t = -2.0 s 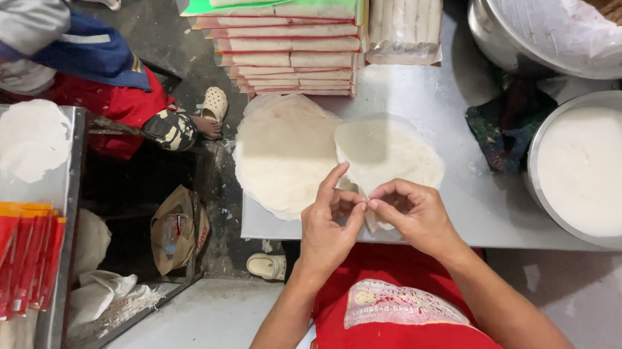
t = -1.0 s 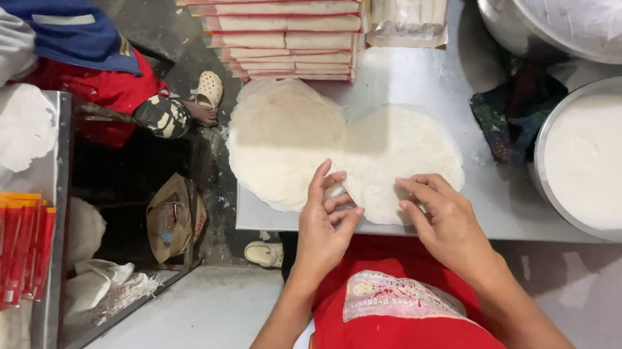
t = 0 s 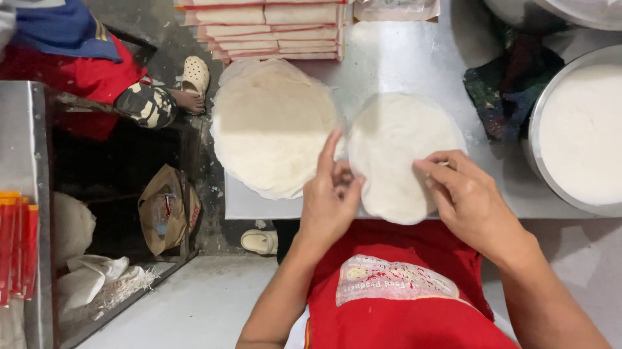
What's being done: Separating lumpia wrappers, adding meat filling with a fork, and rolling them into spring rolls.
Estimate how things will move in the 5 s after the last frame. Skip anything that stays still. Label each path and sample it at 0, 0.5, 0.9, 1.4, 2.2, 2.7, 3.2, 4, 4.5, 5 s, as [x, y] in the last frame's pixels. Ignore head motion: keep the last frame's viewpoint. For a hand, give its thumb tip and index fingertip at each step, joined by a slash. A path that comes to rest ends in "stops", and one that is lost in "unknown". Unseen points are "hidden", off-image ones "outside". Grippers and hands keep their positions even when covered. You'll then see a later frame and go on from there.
thin round lumpia wrapper: [403, 155] [391, 165] [390, 149] [409, 166] [383, 165] [391, 169] [387, 168] [391, 180] [405, 201] [415, 201]
left hand: [357, 177]/[332, 130] [354, 197]/[327, 139] [352, 181]/[306, 129] [356, 188]/[317, 128] [342, 207]/[316, 153] [370, 207]/[341, 160] [358, 203]/[341, 167] [367, 189]/[346, 153] [350, 188]/[363, 175] [379, 159]/[380, 149]
right hand: [436, 182]/[415, 164] [399, 205]/[381, 188] [422, 193]/[405, 177] [416, 194]/[397, 183] [375, 220]/[375, 209] [389, 209]/[384, 199] [392, 196]/[388, 183] [370, 188]/[363, 186] [395, 173]/[395, 152] [389, 188]/[399, 155]

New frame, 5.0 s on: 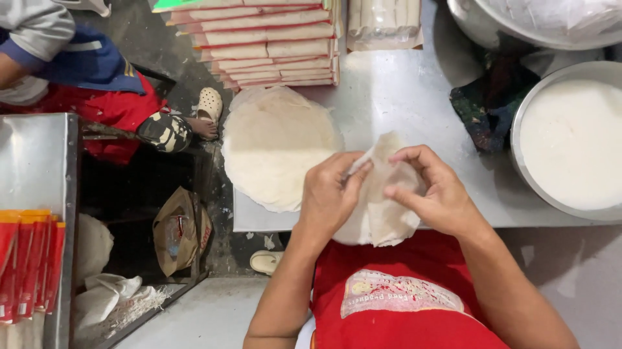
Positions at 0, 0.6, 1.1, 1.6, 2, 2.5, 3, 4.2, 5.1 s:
thin round lumpia wrapper: [387, 192] [412, 186] [430, 170] [471, 148] [439, 132] [389, 127] stops
thin round lumpia wrapper: hidden [354, 202] [348, 187] [304, 156] [287, 157] [285, 152] [355, 152] [370, 152] [370, 154]
left hand: [371, 167]/[371, 159] [364, 165]/[365, 147] [326, 151]/[330, 148] [259, 125]/[259, 132] [240, 152]/[233, 127] [258, 183]/[238, 152] [277, 175]/[322, 147] [336, 192]/[325, 158] [340, 191]/[330, 160]
right hand: [383, 195]/[391, 164] [390, 170]/[382, 163] [419, 140]/[422, 142] [493, 123]/[491, 132] [469, 117]/[466, 96] [313, 188]/[305, 178] [330, 149]/[330, 130] [350, 185]/[346, 180] [355, 182]/[352, 171]

